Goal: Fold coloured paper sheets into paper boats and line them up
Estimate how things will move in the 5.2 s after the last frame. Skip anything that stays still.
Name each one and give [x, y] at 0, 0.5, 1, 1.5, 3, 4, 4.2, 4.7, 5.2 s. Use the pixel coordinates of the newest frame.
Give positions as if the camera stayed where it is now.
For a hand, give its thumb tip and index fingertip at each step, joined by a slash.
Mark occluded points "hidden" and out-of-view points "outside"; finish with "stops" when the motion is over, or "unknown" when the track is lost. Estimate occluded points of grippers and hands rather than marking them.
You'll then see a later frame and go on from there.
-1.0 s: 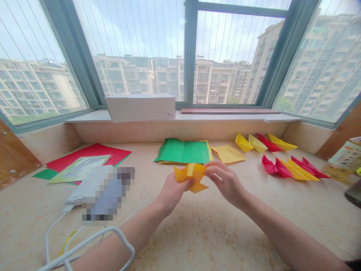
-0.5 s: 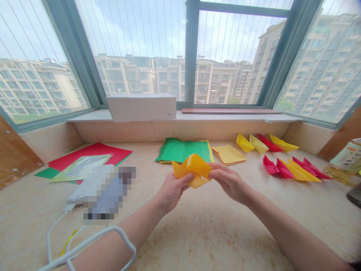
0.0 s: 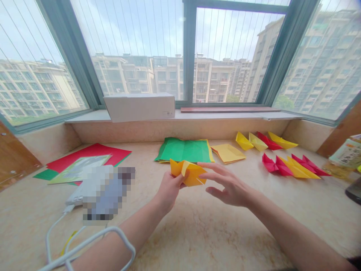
folded yellow paper boat: [189, 172] [197, 186] [200, 188] [203, 196] [202, 188] [203, 184] [203, 184] stops
left hand: [191, 171]/[193, 170] [202, 183]/[204, 186] [203, 186]/[206, 190] [194, 185]/[199, 169] [197, 177]/[198, 177] [199, 177]/[199, 182] [200, 178]/[200, 182] [201, 179]/[199, 184] [201, 181]/[199, 185]
right hand: [208, 189]/[200, 179] [202, 184]/[198, 174] [199, 181]/[193, 179] unknown

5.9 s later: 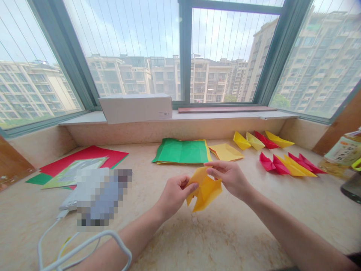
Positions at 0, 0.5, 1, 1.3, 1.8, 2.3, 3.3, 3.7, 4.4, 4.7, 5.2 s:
folded yellow paper boat: [204, 188] [204, 188] [204, 187] [206, 182] [207, 181] [202, 177] [199, 178] [196, 181] [199, 171] [192, 183] [192, 181]
left hand: [200, 184]/[197, 190] [200, 185]/[197, 189] [201, 185]/[198, 188] [198, 178]/[203, 186] [200, 182]/[202, 185] [202, 184]/[200, 180] [198, 179]/[198, 191] [196, 175]/[194, 177] [193, 188]/[197, 169] [187, 187]/[189, 193] [187, 183]/[190, 179]
right hand: [206, 170]/[203, 166] [207, 169]/[205, 169] [209, 166]/[206, 169] [212, 161]/[208, 166] [213, 160]/[211, 164] [217, 156]/[206, 160] [197, 178]/[196, 170] [195, 180]/[192, 174] [205, 173]/[204, 176] [196, 186]/[198, 188] [199, 179]/[198, 181]

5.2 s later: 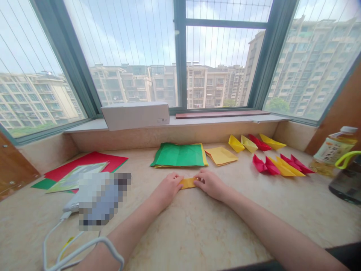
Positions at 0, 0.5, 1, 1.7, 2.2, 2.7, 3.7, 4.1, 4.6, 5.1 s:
folded yellow paper boat: [188, 183] [187, 182] [191, 178] [192, 178] [192, 172] [197, 175] [199, 178] [203, 181] [189, 174] [191, 179]
left hand: [182, 185]/[186, 181] [186, 185]/[186, 187] [192, 182]/[191, 184] [190, 177]/[194, 187] [188, 175]/[192, 182] [195, 180]/[199, 186] [195, 183]/[199, 194] [199, 188]/[202, 195] [186, 173]/[190, 175] [188, 179]/[194, 177]
right hand: [195, 182]/[194, 183] [194, 181]/[193, 180] [194, 175]/[196, 177] [197, 171]/[200, 174] [197, 171]/[191, 170] [203, 165]/[196, 167] [215, 160]/[205, 174] [215, 162]/[224, 181] [201, 171]/[196, 176] [191, 183]/[189, 180]

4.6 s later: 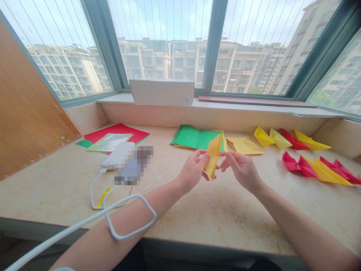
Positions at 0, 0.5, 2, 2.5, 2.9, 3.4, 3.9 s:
left hand: [210, 154]/[213, 157] [210, 160]/[216, 160] [214, 162]/[211, 154] [214, 163]/[211, 154] [215, 163]/[211, 155] [214, 162]/[209, 154] [216, 165]/[211, 156]
right hand: [228, 154]/[219, 159] [213, 165]/[210, 161] [218, 161]/[216, 157] [219, 159]/[216, 159] stops

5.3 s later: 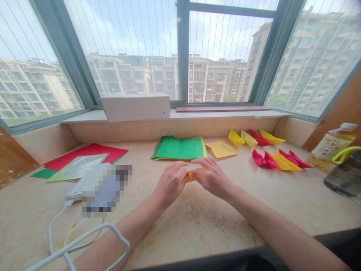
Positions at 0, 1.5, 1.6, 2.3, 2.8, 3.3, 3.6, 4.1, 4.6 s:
folded yellow paper boat: [192, 175] [189, 180] [188, 180] [189, 179] [190, 170] [243, 149] [243, 151] [247, 156] [247, 156]
left hand: [188, 175]/[190, 175] [185, 177]/[184, 181] [184, 177]/[183, 182] [182, 178]/[179, 184] [183, 171]/[187, 166] [181, 170]/[182, 172] [182, 171]/[183, 173] [185, 174]/[186, 176] [185, 174]/[187, 178]
right hand: [194, 174]/[193, 176] [194, 178]/[197, 182] [195, 179]/[197, 182] [198, 180]/[198, 184] [200, 171]/[201, 175] [248, 153]/[249, 155] [250, 154]/[247, 154] [217, 157]/[220, 156] [220, 155]/[222, 157]

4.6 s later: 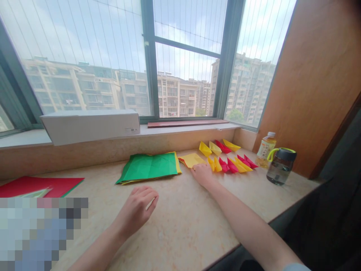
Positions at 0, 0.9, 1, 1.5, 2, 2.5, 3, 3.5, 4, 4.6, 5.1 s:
square yellow paper sheet: [192, 160] [190, 164] [188, 164] [149, 192] [158, 194] [155, 199] [166, 188] [163, 184] [158, 188] [159, 181] [157, 186]
left hand: [156, 198]/[158, 202] [163, 207]/[163, 211] [163, 208]/[164, 211] [152, 189]/[159, 183] [149, 188]/[160, 183] [147, 186]/[150, 179] [155, 190]/[161, 183] [154, 195]/[161, 192] [149, 185]/[152, 181] [136, 179]/[149, 177] [132, 184]/[152, 175]
right hand: [192, 169]/[194, 171] [192, 169]/[197, 174] [192, 165]/[194, 169] [152, 245]/[141, 224] [173, 178]/[169, 172] [176, 186]/[167, 185] [179, 169]/[175, 169] [179, 171]/[182, 158] [173, 182]/[175, 165] [174, 183]/[173, 169] [172, 181]/[174, 168]

